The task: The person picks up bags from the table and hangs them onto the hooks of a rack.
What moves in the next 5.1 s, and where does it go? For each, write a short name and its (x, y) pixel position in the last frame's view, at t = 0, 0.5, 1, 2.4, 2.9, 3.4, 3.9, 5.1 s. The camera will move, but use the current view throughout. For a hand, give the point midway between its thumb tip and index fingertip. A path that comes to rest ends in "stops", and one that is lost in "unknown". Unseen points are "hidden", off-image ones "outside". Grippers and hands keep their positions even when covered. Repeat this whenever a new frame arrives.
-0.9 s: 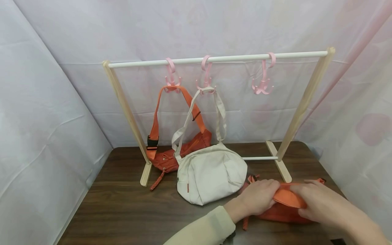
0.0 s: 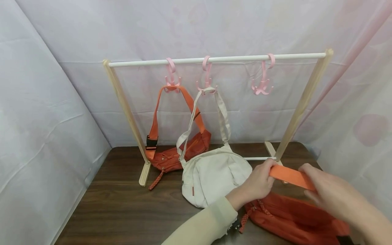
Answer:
orange waist bag: (295, 218) (300, 219) (305, 215) (286, 189) (281, 182) (270, 174) (261, 166) (258, 148)
left hand: (280, 171) (280, 165) (282, 159) (265, 138) (261, 133) (261, 120) (257, 106) (253, 81)
right hand: (303, 186) (307, 169) (312, 162) (300, 136) (289, 129) (287, 120) (282, 109) (282, 80)

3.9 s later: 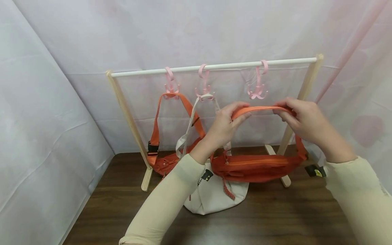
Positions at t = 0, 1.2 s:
orange waist bag: (257, 167) (254, 150)
left hand: (252, 110) (247, 87)
right hand: (275, 112) (275, 85)

